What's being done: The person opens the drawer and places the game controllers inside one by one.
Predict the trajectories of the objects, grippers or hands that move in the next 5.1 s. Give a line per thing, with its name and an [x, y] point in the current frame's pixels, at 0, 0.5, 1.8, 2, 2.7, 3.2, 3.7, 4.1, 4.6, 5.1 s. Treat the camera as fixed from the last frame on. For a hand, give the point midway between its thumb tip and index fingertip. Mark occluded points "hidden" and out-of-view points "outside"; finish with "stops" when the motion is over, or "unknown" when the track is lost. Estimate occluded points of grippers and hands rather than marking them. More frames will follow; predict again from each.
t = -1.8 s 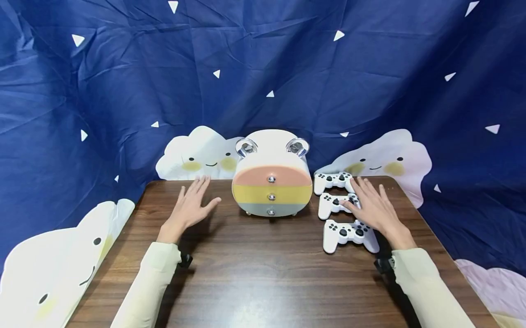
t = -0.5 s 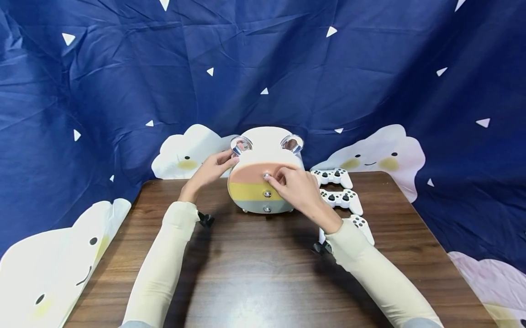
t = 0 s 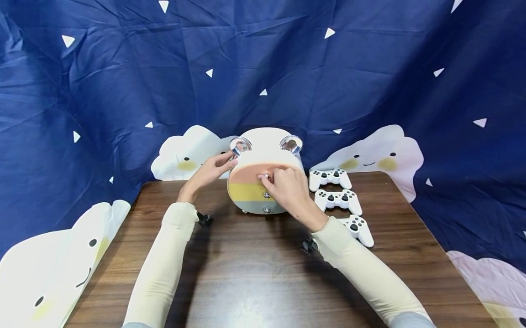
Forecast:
pink drawer with silver knob: [265, 172] [265, 172] [266, 188] [266, 194] [268, 209] [268, 214] stops
right hand: [274, 182] [272, 181] [275, 199] [277, 204] [280, 221] [276, 229] [276, 229] [281, 232] [322, 222] [345, 213]

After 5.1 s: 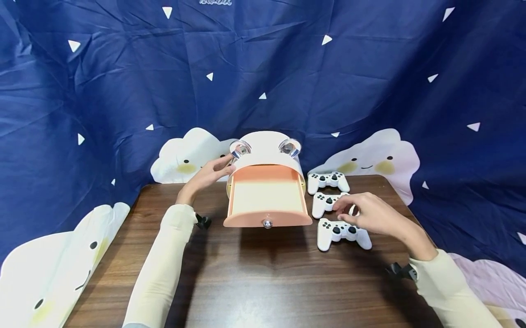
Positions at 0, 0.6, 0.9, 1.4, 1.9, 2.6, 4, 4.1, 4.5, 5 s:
white game controller: [344, 231] [344, 231] [343, 230] [343, 229] [343, 229] [345, 225] [340, 180] [337, 178] [322, 172] [308, 168]
right hand: [342, 215] [339, 221] [337, 230] [340, 233] [340, 233] [343, 230] [342, 189] [342, 186] [322, 179] [312, 175]

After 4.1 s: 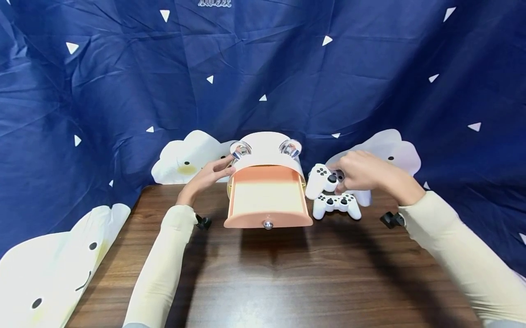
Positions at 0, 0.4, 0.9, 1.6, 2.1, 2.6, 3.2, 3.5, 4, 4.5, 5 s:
white game controller: [339, 179] [324, 173] [309, 170] [289, 171] [275, 181] [268, 189] stops
right hand: [343, 188] [323, 180] [313, 177] [296, 177] [279, 187] [271, 192] [268, 192] [269, 190] [274, 181] [281, 175] [290, 197]

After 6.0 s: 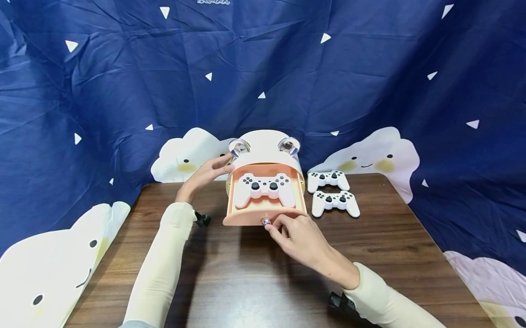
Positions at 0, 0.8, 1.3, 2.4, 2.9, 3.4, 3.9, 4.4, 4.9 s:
pink drawer with silver knob: [265, 215] [266, 214] [266, 205] [265, 176] stops
right hand: [277, 230] [267, 226] [268, 216] [267, 185] [267, 182] [270, 183] [277, 196] [270, 199] [268, 199]

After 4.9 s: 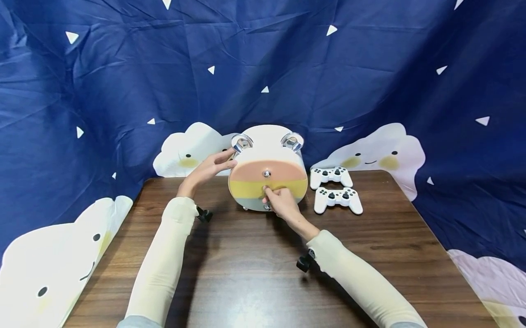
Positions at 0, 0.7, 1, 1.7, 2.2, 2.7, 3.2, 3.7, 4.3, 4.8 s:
yellow drawer with silver knob: [266, 190] [268, 194] [268, 200] [269, 219] [268, 222] stops
right hand: [270, 196] [273, 205] [273, 211] [275, 234] [274, 238] [273, 239] [294, 222] [329, 182] [337, 185] [338, 200]

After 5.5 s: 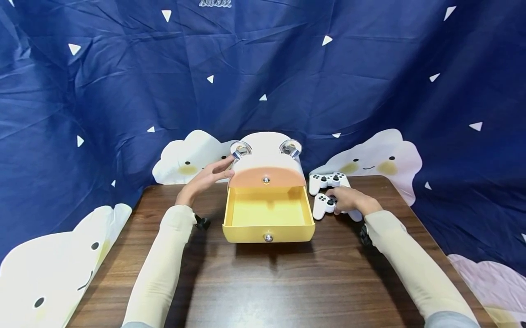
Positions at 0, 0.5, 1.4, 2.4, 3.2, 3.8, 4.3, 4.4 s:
white game controller: [337, 203] [337, 204] [340, 192] [337, 182] [326, 179] [310, 181] [294, 181] [291, 181]
right hand: [337, 206] [336, 205] [341, 195] [338, 187] [330, 185] [317, 185] [301, 186] [298, 186]

